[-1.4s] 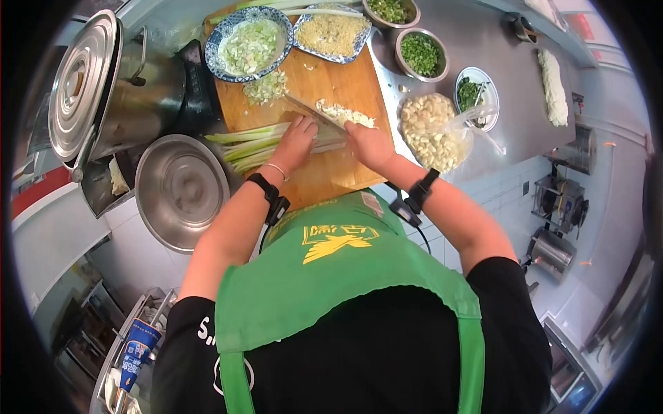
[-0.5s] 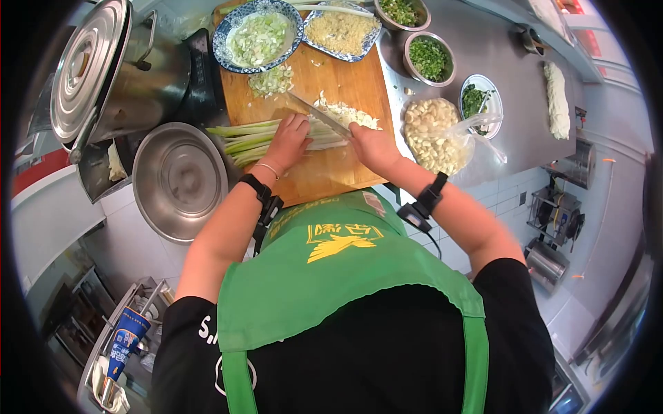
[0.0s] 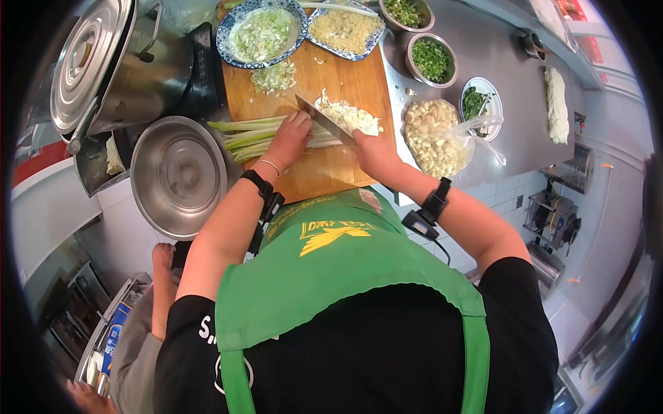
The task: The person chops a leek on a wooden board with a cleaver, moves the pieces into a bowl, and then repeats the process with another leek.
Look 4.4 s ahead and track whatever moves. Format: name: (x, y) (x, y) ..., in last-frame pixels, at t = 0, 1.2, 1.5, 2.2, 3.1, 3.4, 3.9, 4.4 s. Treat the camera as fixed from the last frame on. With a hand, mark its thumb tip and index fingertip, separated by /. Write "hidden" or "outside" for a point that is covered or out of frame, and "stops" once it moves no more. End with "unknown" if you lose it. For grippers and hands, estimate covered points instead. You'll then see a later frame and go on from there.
steel cleaver: (324, 120) (311, 121) (300, 115) (305, 120) (299, 122) (308, 131) (297, 124) (290, 125)
left hand: (309, 137)/(309, 130) (302, 144)/(301, 133) (297, 145)/(296, 132) (301, 148)/(301, 134) (298, 148)/(298, 140) (299, 147)/(298, 140) (298, 148)/(298, 139) (291, 150)/(290, 143)
right hand: (354, 147)/(357, 142) (343, 147)/(346, 142) (331, 139)/(335, 136) (342, 142)/(343, 137) (336, 143)/(337, 138) (342, 153)/(345, 148) (329, 145)/(332, 140) (326, 143)/(327, 141)

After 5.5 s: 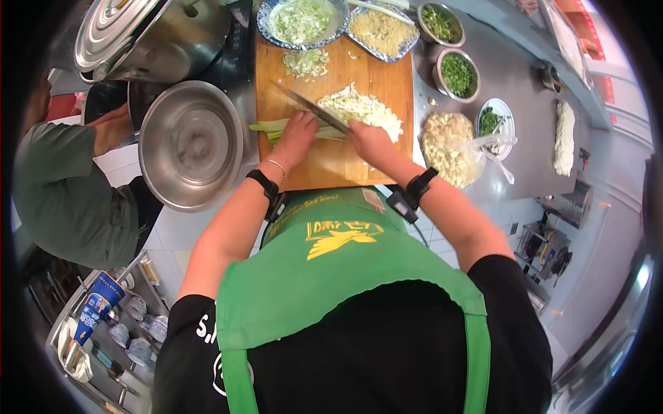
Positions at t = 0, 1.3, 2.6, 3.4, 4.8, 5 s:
steel cleaver: (315, 110) (314, 113) (293, 112) (307, 113) (293, 117) (297, 118)
bunch of split leek stalks: (290, 130) (289, 131) (286, 133) (297, 135) (302, 139) (304, 140)
left hand: (311, 139)/(316, 128) (308, 140)/(309, 131) (299, 144)/(298, 134) (306, 143)/(306, 134) (299, 150)/(297, 138) (298, 152)/(297, 139)
right hand: (353, 136)/(353, 135) (346, 136)/(348, 132) (322, 134)/(325, 132) (339, 135)/(343, 131) (324, 139)/(329, 135) (328, 140)/(331, 136)

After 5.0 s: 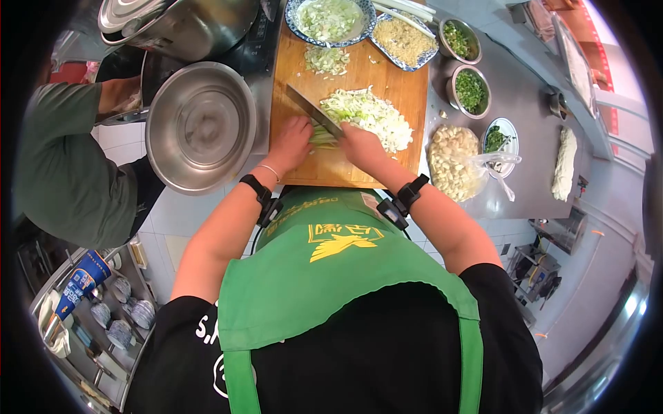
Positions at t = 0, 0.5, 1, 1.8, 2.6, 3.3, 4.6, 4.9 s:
steel cleaver: (314, 112) (318, 110) (319, 110) (316, 116) (333, 112) (323, 112) (319, 124) (308, 119)
bunch of split leek stalks: (318, 135) (323, 133) (325, 134) (324, 134) (321, 133) (322, 137) (325, 145) (324, 147)
left hand: (310, 146)/(311, 133) (316, 142)/(319, 131) (316, 143)/(317, 132) (314, 146)/(314, 134) (315, 143)/(308, 127) (307, 117)/(311, 108) (320, 156)/(320, 143) (318, 156)/(320, 145)
right hand: (342, 138)/(345, 134) (346, 137)/(348, 132) (347, 137)/(350, 128) (345, 139)/(348, 135) (361, 144)/(365, 138) (348, 142)/(351, 138) (352, 150)/(354, 140) (338, 150)/(340, 141)

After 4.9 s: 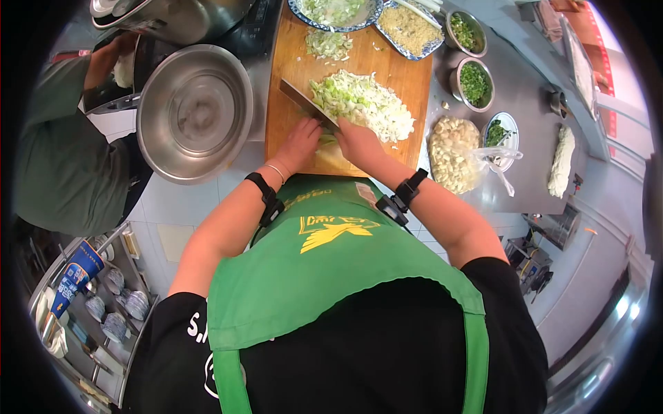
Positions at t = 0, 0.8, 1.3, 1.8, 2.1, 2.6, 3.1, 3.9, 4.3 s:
steel cleaver: (309, 105) (325, 104) (320, 107) (319, 119) (308, 106) (314, 116) (307, 116) (324, 100) (325, 126)
left hand: (318, 143)/(320, 131) (315, 139)/(319, 128) (313, 140)/(317, 132) (311, 142)/(314, 134) (307, 140)/(313, 133) (305, 141)/(310, 135) (304, 144)/(309, 138) (284, 133)/(284, 124) (294, 132)/(293, 122)
right hand: (339, 138)/(342, 129) (353, 137)/(357, 130) (351, 142)/(354, 134) (349, 145)/(352, 141) (337, 134)/(341, 127) (340, 145)/(344, 140) (334, 147)/(339, 142) (344, 135)/(351, 130) (354, 156)/(357, 149)

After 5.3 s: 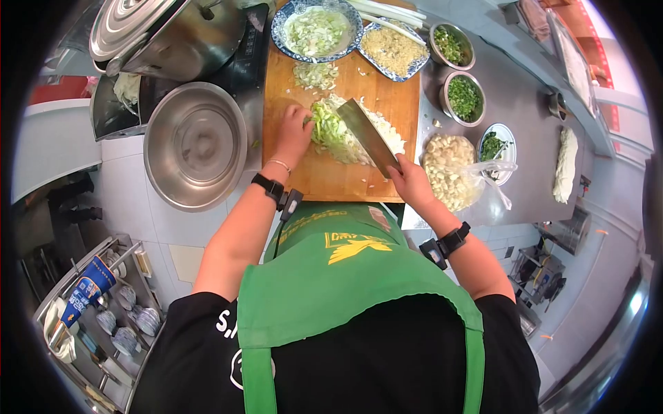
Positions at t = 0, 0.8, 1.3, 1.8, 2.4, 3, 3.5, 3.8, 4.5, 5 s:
steel cleaver: (367, 135) (319, 146) (418, 152) (370, 127) (375, 158) (386, 157) (352, 155) (348, 146) (349, 38) (382, 86)
pile of chopped leek: (350, 131) (351, 131) (353, 130) (342, 128) (343, 130) (331, 128) (333, 127) (333, 126) (327, 25) (318, 21)
left hand: (312, 124)/(310, 113) (310, 162)/(313, 157) (318, 127)/(302, 106) (333, 128)/(322, 105) (328, 137)/(326, 127) (311, 124)/(299, 103) (342, 157)/(320, 125) (346, 157)/(322, 128) (358, 47)/(332, 10) (325, 36)/(317, 18)
right hand: (391, 169)/(394, 163) (352, 172)/(354, 168) (419, 188)/(424, 181) (380, 170)/(384, 165) (370, 187)/(371, 184) (387, 190)/(389, 189) (339, 186)/(340, 182) (338, 182)/(338, 179) (347, 60)/(349, 54) (399, 123)/(396, 119)

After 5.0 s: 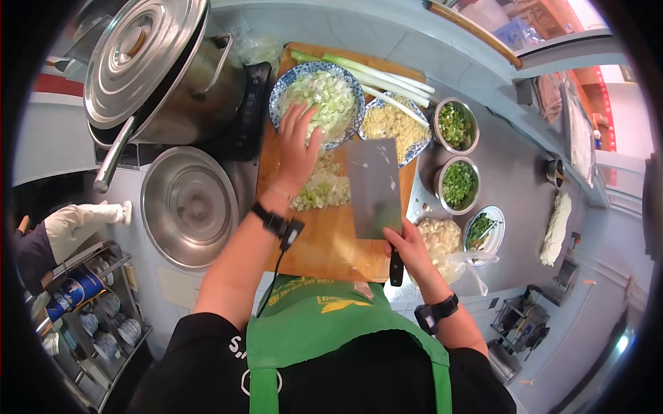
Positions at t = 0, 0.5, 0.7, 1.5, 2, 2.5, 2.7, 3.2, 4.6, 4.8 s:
steel cleaver: (374, 187) (362, 204) (338, 205) (329, 171) (380, 207) (378, 204) (379, 206) (381, 207) (365, 239) (338, 236)
whole leek: (385, 77) (385, 77) (385, 77) (385, 77) (385, 77) (391, 74) (389, 72) (391, 55) (321, 209) (321, 209)
whole leek: (381, 82) (381, 82) (381, 82) (381, 82) (381, 82) (386, 79) (386, 78) (395, 64) (319, 238) (312, 239)
left hand: (322, 130)/(315, 107) (317, 191)/(304, 172) (328, 194)/(312, 172) (338, 123)/(327, 91) (370, 84)/(374, 80) (382, 76)/(380, 72) (372, 81)/(372, 75) (380, 62)/(391, 55) (316, 243)/(320, 231) (297, 236)/(296, 228)
right hand: (384, 229)/(383, 223) (362, 235)/(363, 230) (337, 236)/(338, 231) (335, 192)/(337, 185) (392, 246)/(394, 237) (391, 248)/(394, 243) (392, 252)/(393, 238) (392, 251)/(394, 239) (384, 274)/(386, 269) (365, 265)/(368, 260)

